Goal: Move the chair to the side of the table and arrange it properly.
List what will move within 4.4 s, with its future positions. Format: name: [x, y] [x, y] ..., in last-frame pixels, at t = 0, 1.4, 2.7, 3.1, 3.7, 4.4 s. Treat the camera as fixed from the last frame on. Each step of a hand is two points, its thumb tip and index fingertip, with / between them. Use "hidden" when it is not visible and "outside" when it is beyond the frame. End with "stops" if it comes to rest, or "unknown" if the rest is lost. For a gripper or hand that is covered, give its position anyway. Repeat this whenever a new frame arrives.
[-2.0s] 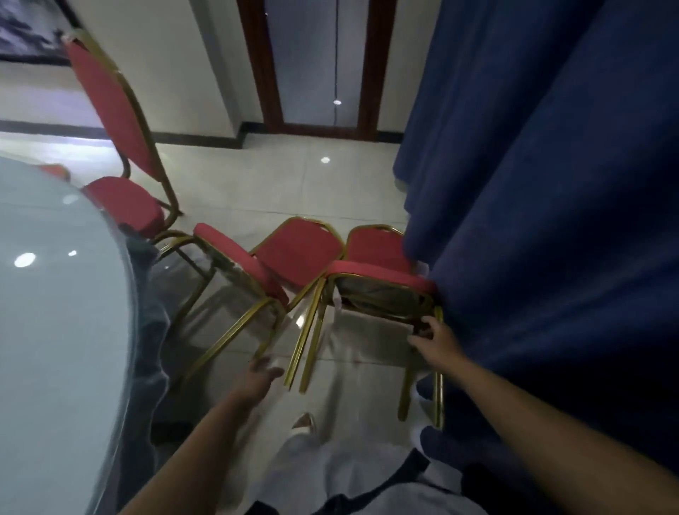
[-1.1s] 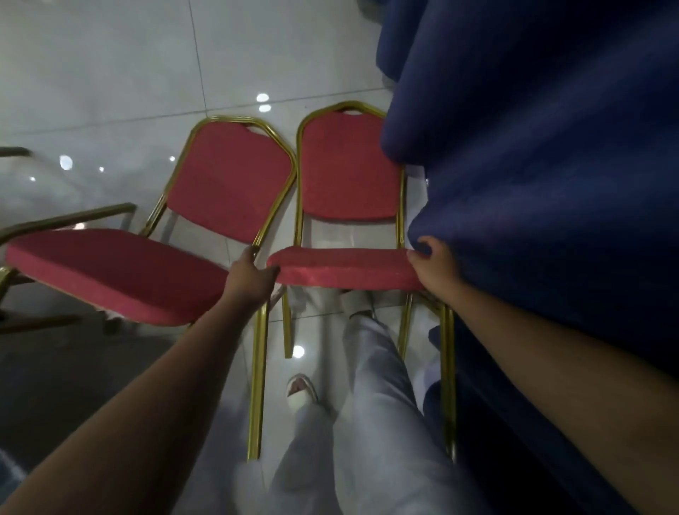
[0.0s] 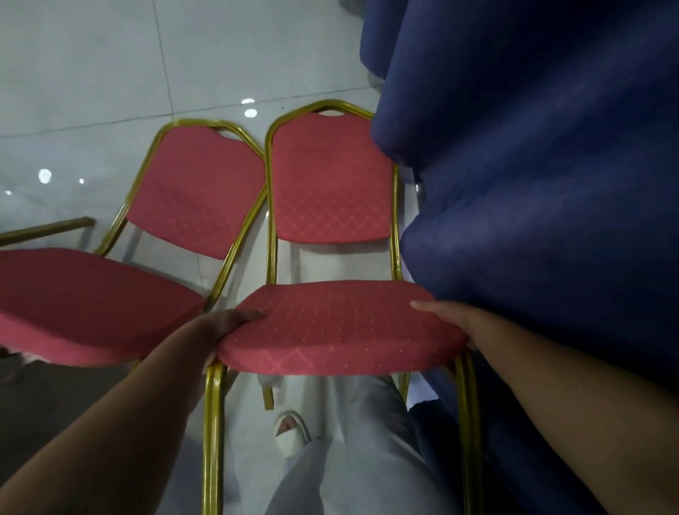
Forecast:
red chair with gold frame: [337, 287] [314, 445] outside outside stops
left hand: [269, 314]/[262, 327] outside unknown
right hand: [407, 303]/[415, 307] outside unknown

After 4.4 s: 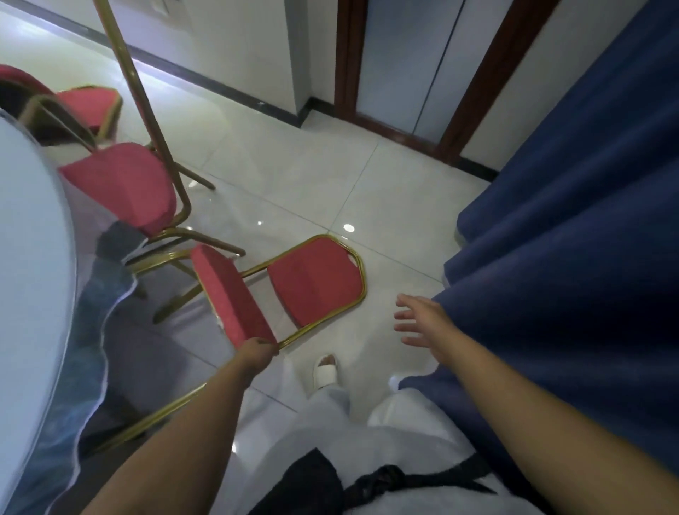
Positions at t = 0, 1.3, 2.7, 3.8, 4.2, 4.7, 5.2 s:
red chair with gold frame: [265, 292] [265, 292] [318, 277] [305, 192] [268, 161] [247, 153] [247, 153]
left hand: [273, 355]/[272, 354] [363, 284]/[357, 293] [352, 285]/[360, 304] [391, 225]/[393, 218] [317, 202]/[307, 214] [161, 124]/[143, 139] outside
right hand: [398, 299]/[396, 306] [345, 153]/[350, 160] [324, 239]/[310, 231] [325, 140]/[325, 135] [235, 92]/[237, 98] [177, 45]/[165, 55] outside

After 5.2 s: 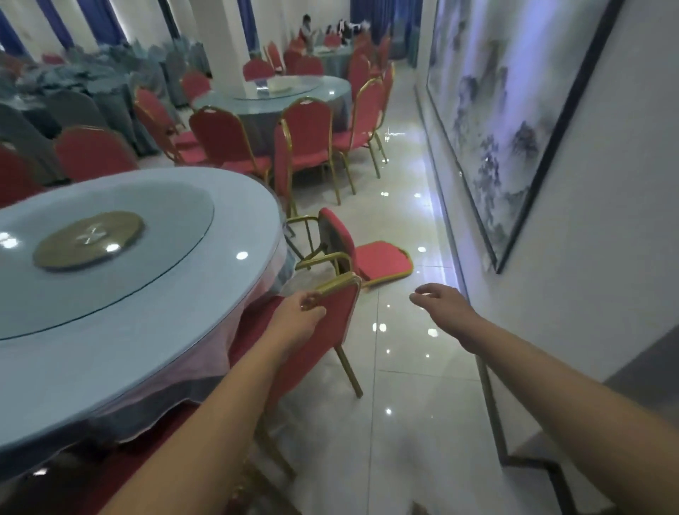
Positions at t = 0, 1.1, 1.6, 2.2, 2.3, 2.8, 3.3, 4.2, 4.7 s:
red chair with gold frame: [355, 253] [355, 253] [355, 253] [347, 247] [347, 252] [345, 270] [368, 258] [381, 212] [368, 223]
left hand: [324, 304]/[325, 291] [354, 204]/[352, 203] [342, 195]/[333, 198] [331, 199]/[322, 203] [332, 201]/[321, 203] [330, 213]/[325, 218] [350, 197]/[346, 206] [351, 185]/[351, 186] [339, 205]/[332, 202]
right hand: [412, 295]/[414, 292] [417, 200]/[420, 206] [389, 198]/[392, 204] [361, 227]/[369, 238] [358, 233]/[364, 245] [350, 244]/[345, 257] [377, 235]/[375, 244] [389, 194]/[400, 200] [370, 201]/[374, 205]

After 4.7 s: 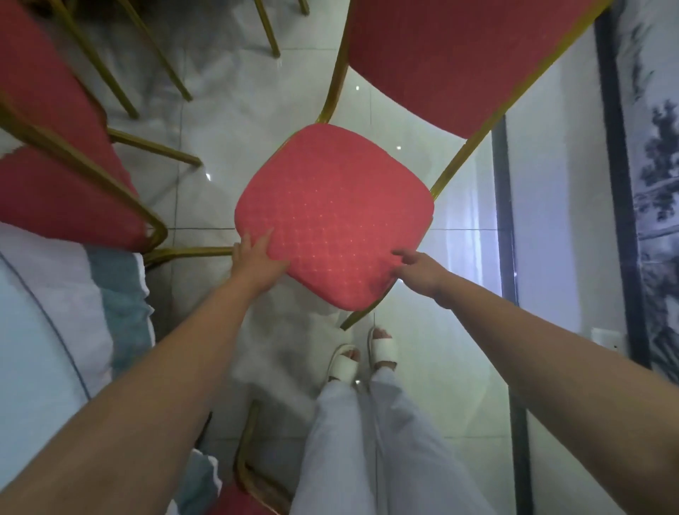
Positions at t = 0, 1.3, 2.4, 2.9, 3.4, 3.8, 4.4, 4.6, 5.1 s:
red chair with gold frame: [242, 497] [242, 497] [242, 497] [242, 497] [242, 497] [242, 497] outside outside outside
red chair with gold frame: [355, 191] [329, 221] [265, 330] [255, 321] [259, 346] stops
left hand: [290, 258]/[268, 227] outside [498, 451]/[456, 400] [458, 407]/[375, 405] outside outside outside outside outside
right hand: [385, 267]/[390, 251] outside [400, 344]/[366, 249] [505, 405]/[452, 348] outside outside outside outside outside

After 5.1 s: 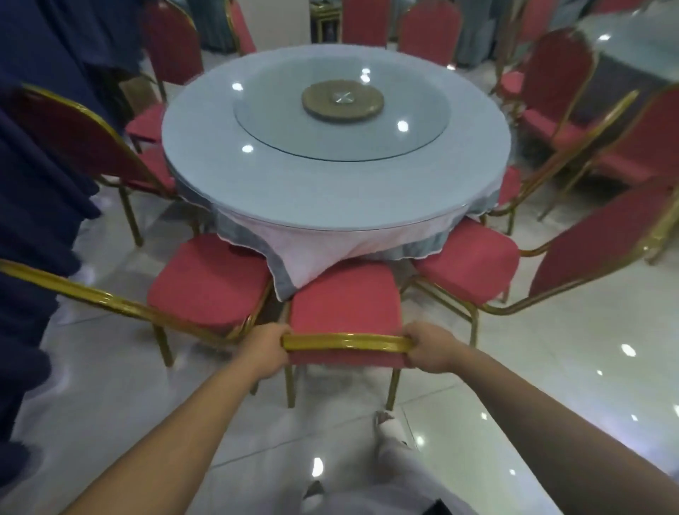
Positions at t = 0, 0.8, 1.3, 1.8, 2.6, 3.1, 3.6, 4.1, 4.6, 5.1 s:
red chair with gold frame: [191, 292] [191, 292] [191, 292] [191, 292] [183, 287] [192, 284] [201, 279] [199, 268] stops
left hand: [289, 353]/[293, 351] [312, 351]/[329, 350] [223, 395]/[193, 360] outside [2, 269]/outside outside/[7, 218] [4, 242]/[23, 202] outside/[30, 188] outside outside
right hand: [406, 360]/[398, 359] [416, 352]/[416, 324] [282, 322]/[282, 290] [85, 359]/[127, 297] outside/[39, 276] outside/[25, 284] outside/[60, 258] outside/[45, 227] outside outside/[25, 98]

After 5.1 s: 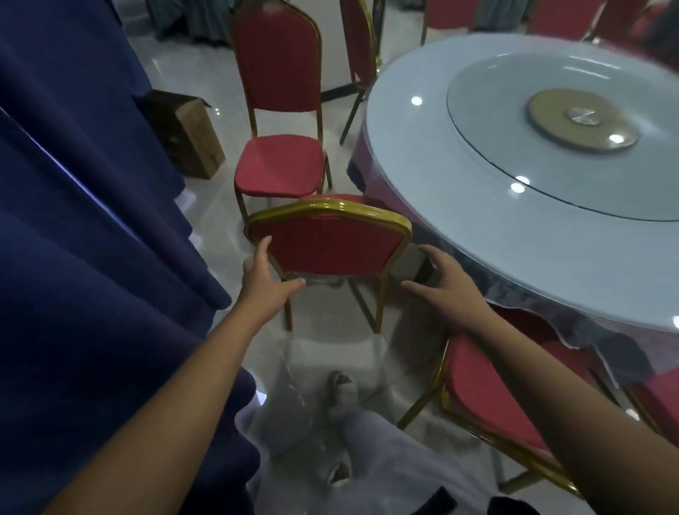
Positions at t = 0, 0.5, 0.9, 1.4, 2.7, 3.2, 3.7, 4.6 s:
red chair with gold frame: [329, 239] [329, 227] [331, 240] [339, 274] [346, 238] stops
left hand: [303, 278]/[267, 234] [267, 234]/[290, 223] [252, 236]/[297, 232] [245, 220]/[273, 240] [230, 115]/[234, 116] [195, 79]/[199, 82] [226, 19]/[228, 16] outside/[240, 22]
right hand: [401, 286]/[416, 248] [350, 229]/[357, 227] [343, 246]/[352, 242] [277, 289]/[296, 281] [256, 114]/[271, 124] [233, 69]/[246, 76] [245, 37]/[263, 48] [221, 29]/[249, 44]

